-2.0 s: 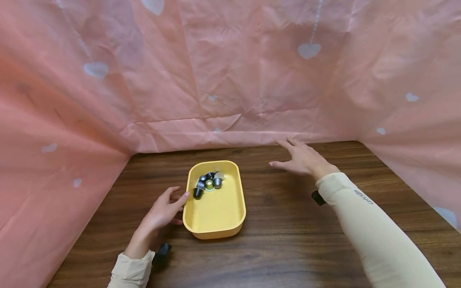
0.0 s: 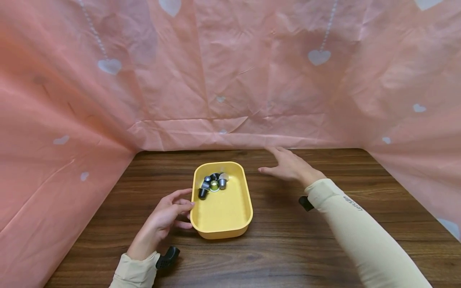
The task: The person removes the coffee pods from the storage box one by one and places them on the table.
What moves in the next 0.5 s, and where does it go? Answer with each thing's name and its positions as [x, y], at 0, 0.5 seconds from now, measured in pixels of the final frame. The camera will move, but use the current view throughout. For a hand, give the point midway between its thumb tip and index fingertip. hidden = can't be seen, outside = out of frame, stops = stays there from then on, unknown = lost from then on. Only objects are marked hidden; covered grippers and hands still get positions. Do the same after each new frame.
right hand: [265, 157] [252, 159]

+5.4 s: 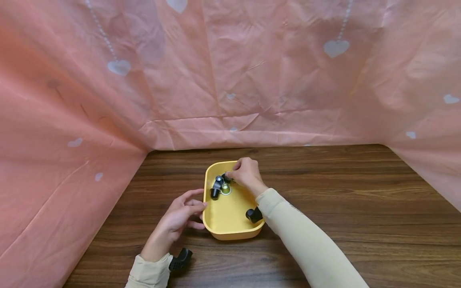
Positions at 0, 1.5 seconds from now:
silver-gray coffee pod: [230, 178] [243, 159]
right hand: [234, 173] [247, 154]

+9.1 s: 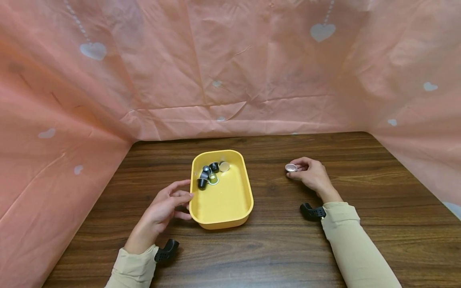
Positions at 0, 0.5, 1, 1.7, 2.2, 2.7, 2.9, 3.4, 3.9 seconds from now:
right hand: [292, 170] [292, 170] [292, 168] [303, 153] [305, 152] [297, 144] [293, 143] [284, 145] [261, 145]

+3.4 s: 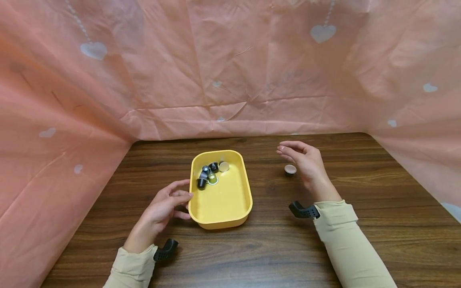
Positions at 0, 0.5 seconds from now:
right hand: [283, 146] [261, 145]

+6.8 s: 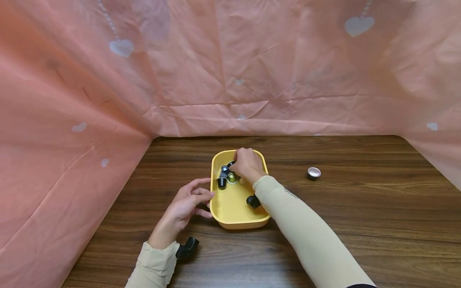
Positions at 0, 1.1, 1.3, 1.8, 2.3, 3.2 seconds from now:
black coffee pod: [231, 165] [230, 167] [230, 163] [225, 151] [223, 147] [243, 153]
right hand: [237, 165] [237, 169] [236, 165] [230, 151] [228, 146] [247, 153]

